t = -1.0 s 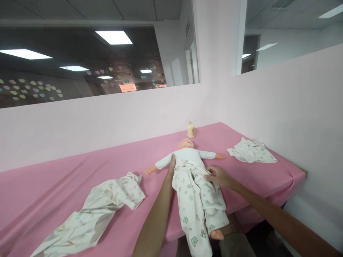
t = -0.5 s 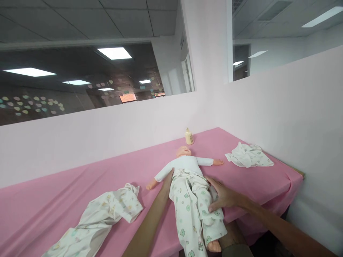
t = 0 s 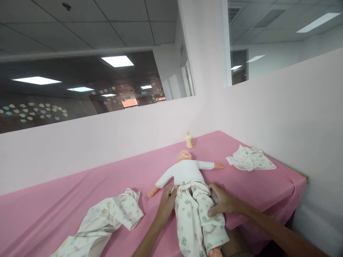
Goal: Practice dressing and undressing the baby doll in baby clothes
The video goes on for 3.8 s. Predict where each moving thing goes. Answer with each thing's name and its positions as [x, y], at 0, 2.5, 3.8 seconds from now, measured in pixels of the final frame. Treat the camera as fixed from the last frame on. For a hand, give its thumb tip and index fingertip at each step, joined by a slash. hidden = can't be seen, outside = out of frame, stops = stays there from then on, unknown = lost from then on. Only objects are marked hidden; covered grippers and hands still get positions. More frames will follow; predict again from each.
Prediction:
white baby pants with green print: [197, 210] outside [216, 199]
left hand: [178, 187]/[177, 194] outside [185, 133]/[180, 131]
right hand: [210, 219]/[207, 194] outside/[218, 246] [214, 125]/[215, 129]

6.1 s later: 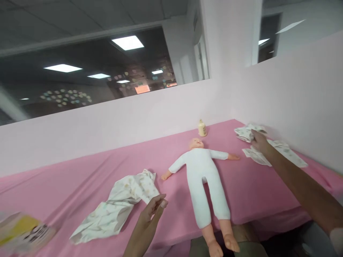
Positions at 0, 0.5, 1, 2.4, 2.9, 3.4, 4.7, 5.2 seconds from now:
white long-sleeved baby shirt with pastel print: [134, 188] [136, 191] [130, 178] [146, 214] [141, 199] [179, 214] [191, 246] [184, 252]
left hand: [163, 203]/[164, 197] [135, 200]/[130, 190] [124, 164]/[125, 167] [132, 169]/[132, 162] unknown

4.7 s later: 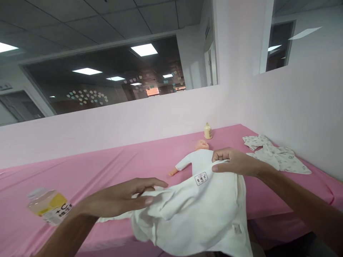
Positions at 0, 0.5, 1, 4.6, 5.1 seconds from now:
white long-sleeved baby shirt with pastel print: [198, 213] [194, 214] [183, 208] [195, 166] [194, 166]
left hand: [156, 194]/[154, 188] [158, 193]/[145, 202] [134, 179]/[124, 184] [182, 161]/[182, 162] [183, 160]/[182, 161]
right hand: [211, 169]/[218, 170] [216, 177]/[224, 175] [206, 164]/[209, 167] unknown

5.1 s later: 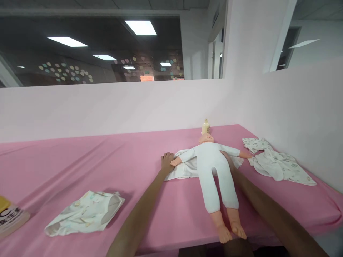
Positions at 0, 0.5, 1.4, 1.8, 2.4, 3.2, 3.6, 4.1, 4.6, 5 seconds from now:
baby doll with white cloth body: hidden [213, 160] [214, 158] [214, 159] [213, 160] [216, 160] [208, 156] [206, 156] [209, 159] [210, 157]
white long-sleeved baby shirt with pastel print: [189, 166] [188, 166] [184, 168] [184, 170] [190, 155] [190, 166] [194, 158] [233, 159] [236, 166] [230, 170]
left hand: [176, 158]/[175, 159] [174, 154]/[173, 158] [186, 147]/[187, 147] [195, 161]/[198, 160] [195, 169]/[198, 170] [209, 152]/[210, 148] [233, 155]/[232, 151] [233, 152]/[227, 147] [234, 154]/[237, 144] [243, 155]/[242, 150]

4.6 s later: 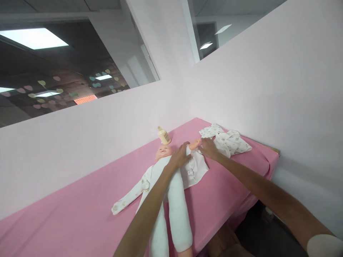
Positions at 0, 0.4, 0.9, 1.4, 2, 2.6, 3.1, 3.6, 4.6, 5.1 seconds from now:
white long-sleeved baby shirt with pastel print: [193, 168] [193, 173] [194, 167] [194, 167] [192, 167] [154, 182] [152, 185] [149, 188] [162, 181] [164, 181]
left hand: [190, 155]/[190, 144] [197, 154]/[196, 148] [192, 153]/[189, 155] [194, 152]/[190, 154] [189, 156]/[188, 155] [158, 181]/[152, 179] [155, 183]/[159, 187] [142, 177]/[150, 179] [159, 159]/[162, 161] [162, 158]/[165, 160]
right hand: [200, 146]/[200, 144] [193, 155]/[194, 153] [198, 148]/[198, 150] [201, 148]/[200, 149] [195, 150]/[193, 151] [192, 165]/[196, 168] [190, 171]/[189, 171] [189, 166]/[190, 168] [173, 151]/[171, 153] [166, 155]/[164, 159]

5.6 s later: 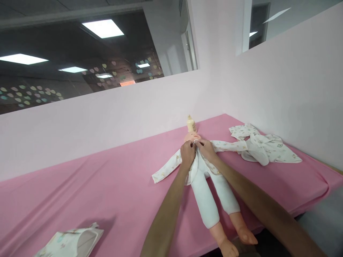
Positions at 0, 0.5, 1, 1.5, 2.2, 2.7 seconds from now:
white long-sleeved baby shirt with pastel print: [192, 165] [191, 166] [191, 165] [195, 158] [198, 153] [199, 153]
left hand: [194, 143]/[196, 147] [193, 142]/[195, 147] [195, 145]/[195, 147] [191, 150]/[192, 151] [194, 150]/[196, 151] [196, 151]/[199, 152]
right hand: [197, 142]/[193, 145] [199, 146]/[193, 146] [199, 147]/[197, 144] [201, 147]/[199, 150] stops

